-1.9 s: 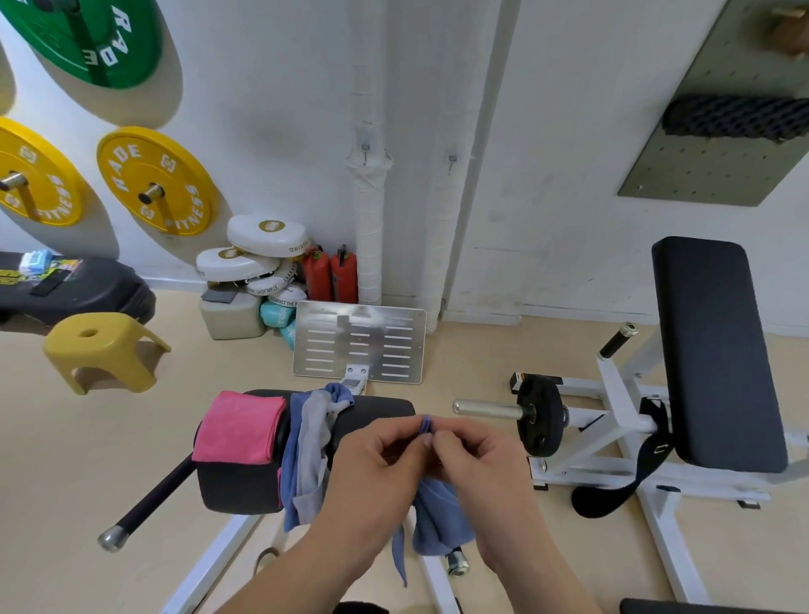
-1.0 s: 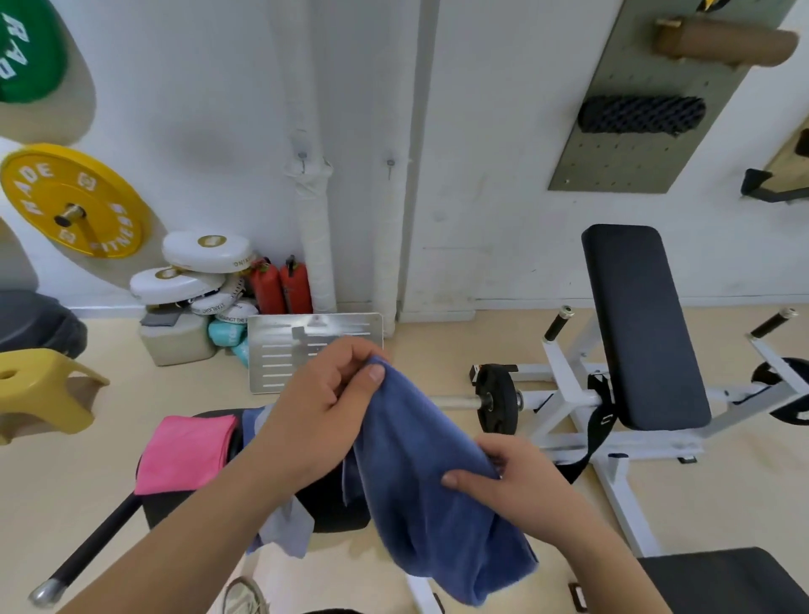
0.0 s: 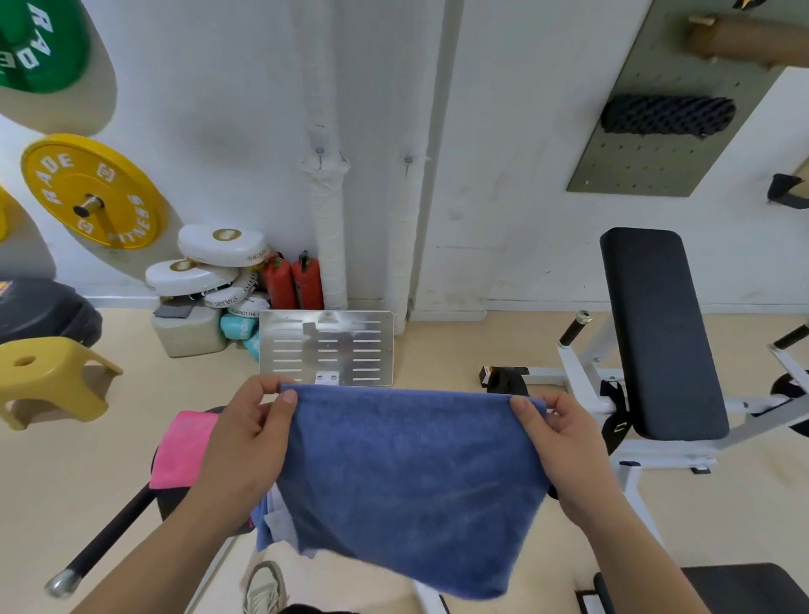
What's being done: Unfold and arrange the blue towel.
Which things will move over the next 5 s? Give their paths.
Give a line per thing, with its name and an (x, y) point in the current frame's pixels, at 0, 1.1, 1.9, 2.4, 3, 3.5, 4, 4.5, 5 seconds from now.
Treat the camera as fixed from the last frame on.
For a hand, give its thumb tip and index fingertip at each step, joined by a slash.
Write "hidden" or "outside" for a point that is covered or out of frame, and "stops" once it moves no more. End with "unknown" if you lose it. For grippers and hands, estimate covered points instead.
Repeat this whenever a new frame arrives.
blue towel: (411, 475) (411, 497) (422, 509) (429, 493) (453, 529) (428, 446) (409, 486) (402, 450) (418, 477)
left hand: (288, 387)/(302, 386) (318, 399)/(324, 409) (446, 456)/(452, 437) (415, 462)/(443, 469) (455, 475)/(456, 452) (408, 370)/(412, 381) (440, 431)/(444, 442) (372, 369)/(383, 371) (369, 412)/(373, 432)
right hand: (515, 399)/(519, 406) (510, 419)/(510, 430) (449, 465)/(426, 462) (453, 487)/(453, 447) (445, 476)/(447, 472) (486, 527)/(491, 533) (442, 495)/(443, 447) (481, 520)/(485, 520) (481, 443)/(468, 454)

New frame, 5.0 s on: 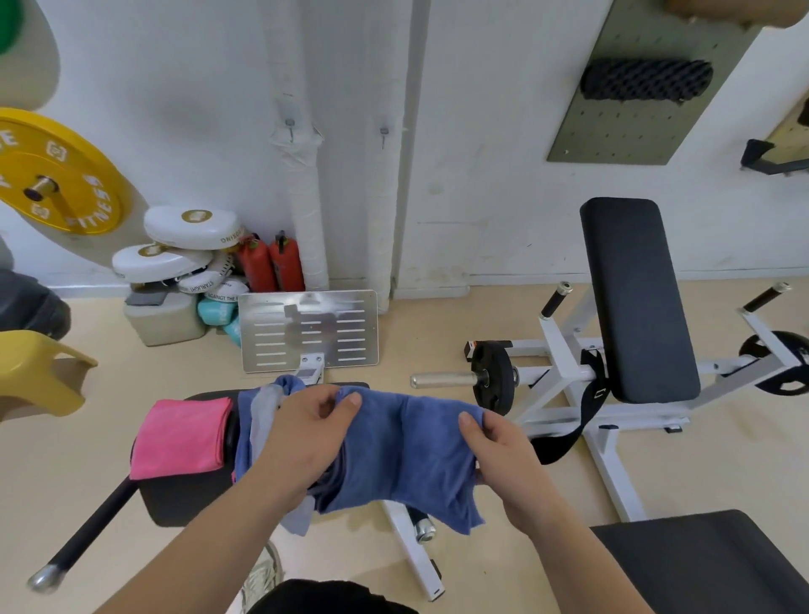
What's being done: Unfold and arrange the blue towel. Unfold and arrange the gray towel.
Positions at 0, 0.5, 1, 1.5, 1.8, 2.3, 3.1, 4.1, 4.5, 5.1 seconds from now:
blue towel: (402, 453) (392, 464) (358, 452) (268, 371) (231, 343) (199, 345) (194, 349) (175, 416) (185, 422) (167, 425)
gray towel: (265, 418) (265, 418) (265, 418) (265, 418) (265, 418) (265, 418) (265, 418) (265, 418) (265, 418) (248, 410)
left hand: (350, 391)/(355, 412) (380, 411)/(389, 425) (334, 390)/(335, 382) (227, 332)/(220, 326) (196, 323)/(187, 312) (162, 331)/(154, 323) (150, 334)/(139, 323) (133, 435)/(151, 402) (134, 476)/(159, 432) (171, 422)/(184, 416)
right hand: (464, 417)/(452, 428) (401, 421)/(400, 445) (358, 419)/(356, 400) (290, 373)/(310, 370) (257, 352)/(256, 353) (232, 352)/(234, 343) (217, 373)/(223, 347) (184, 426)/(197, 429) (190, 431)/(196, 410) (258, 410)/(266, 413)

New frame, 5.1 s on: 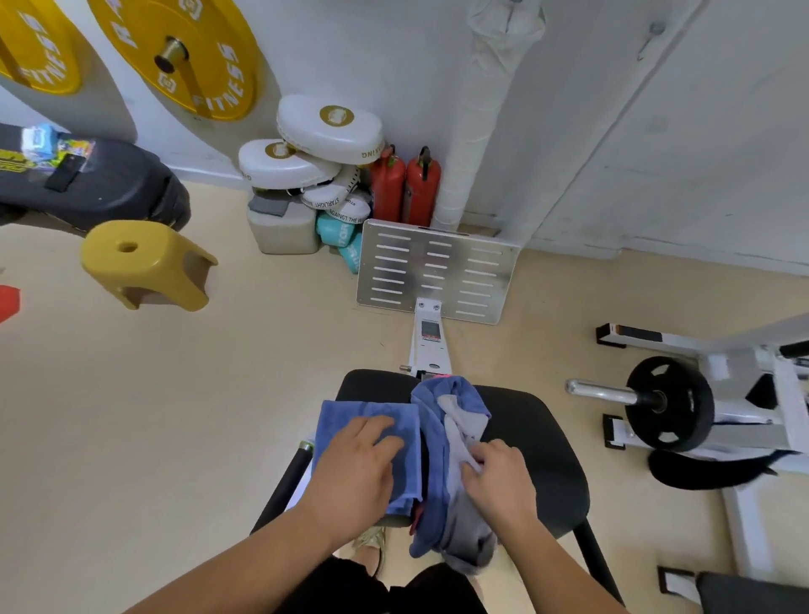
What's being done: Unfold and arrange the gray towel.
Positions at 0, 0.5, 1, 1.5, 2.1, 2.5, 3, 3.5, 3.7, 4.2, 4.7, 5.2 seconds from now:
gray towel: (465, 475) (505, 481) (617, 583) outside outside outside outside outside outside outside outside outside
left hand: (380, 475)/(390, 465) (439, 462)/(452, 451) outside/(764, 576) outside outside outside unknown
right hand: (463, 461)/(468, 462) (542, 514)/(566, 523) outside outside outside outside outside outside outside outside outside outside

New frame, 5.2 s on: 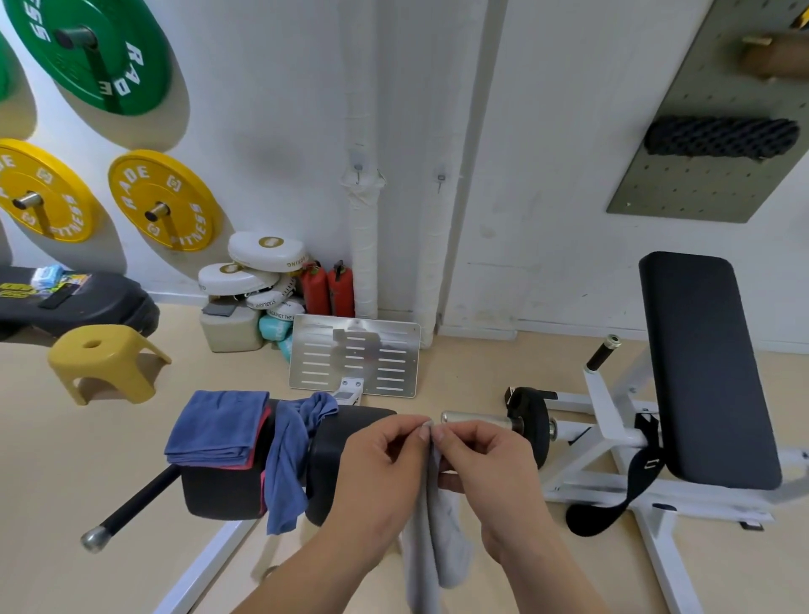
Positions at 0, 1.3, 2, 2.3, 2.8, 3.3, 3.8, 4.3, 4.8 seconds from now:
gray towel: (430, 519) (462, 470) (518, 396) (493, 386) (426, 453) (371, 467) (307, 368) (281, 326) (302, 265)
left hand: (422, 428)/(441, 420) (433, 434)/(453, 418) (386, 368)/(396, 374) (377, 326)/(387, 324) (361, 430)/(336, 430) (281, 395)/(272, 423) (314, 342)/(301, 361) (289, 293)/(299, 290) (301, 272)/(310, 270)
right hand: (434, 431)/(428, 437) (451, 368)/(459, 389) (654, 290)/(637, 303) (639, 322)/(625, 333) (551, 364)/(536, 377) (460, 385)/(453, 409) (315, 340)/(308, 351) (299, 295)/(277, 278) (318, 278)/(302, 243)

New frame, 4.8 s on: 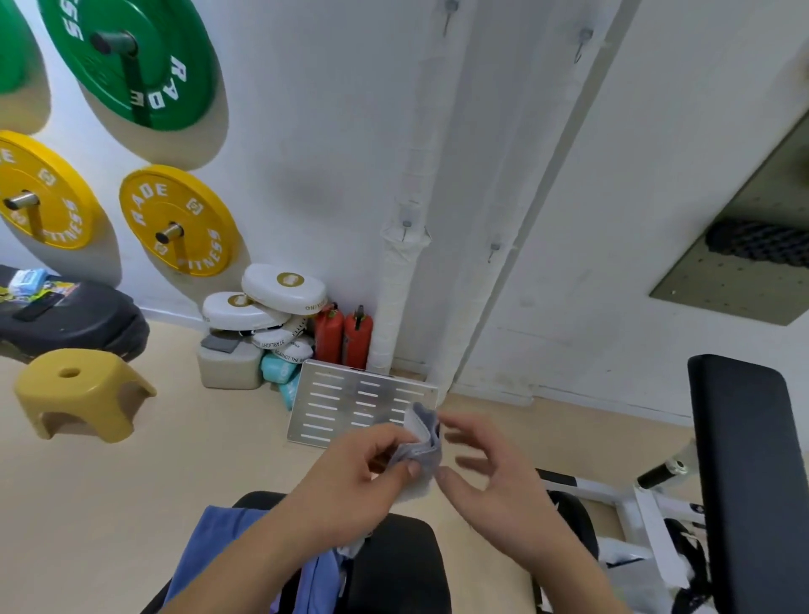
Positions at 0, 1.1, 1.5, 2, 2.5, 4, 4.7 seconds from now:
gray towel: (417, 449) (458, 481) (438, 523) (436, 556) (450, 569) (416, 555) (248, 542)
left hand: (415, 459)/(431, 462) (363, 434)/(379, 448) (347, 479)/(345, 494) (422, 498)/(426, 510) (441, 514)/(454, 514) (388, 546)/(354, 483) (209, 548)/(219, 529)
right hand: (436, 468)/(424, 423) (552, 418)/(541, 444) (524, 465)/(516, 487) (442, 515)/(455, 529) (461, 507)/(464, 532) (447, 520)/(443, 524) (264, 573)/(289, 488)

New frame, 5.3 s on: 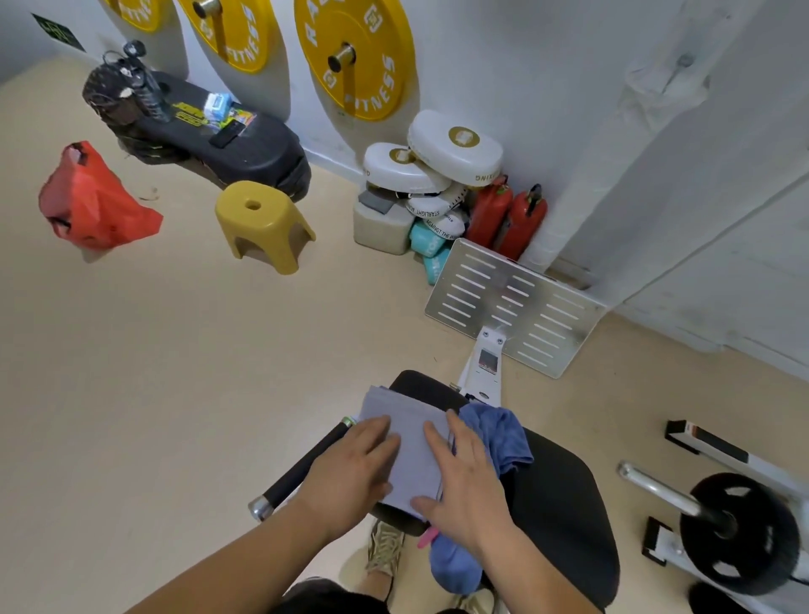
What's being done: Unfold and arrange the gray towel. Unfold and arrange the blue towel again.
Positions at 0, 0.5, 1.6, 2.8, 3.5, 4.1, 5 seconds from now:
blue towel: (496, 443) (483, 490) outside outside outside outside outside
left hand: (386, 506)/(393, 451) (430, 500)/(440, 486) outside outside outside outside outside
right hand: (412, 491)/(431, 416) (493, 484)/(499, 483) outside outside outside outside outside

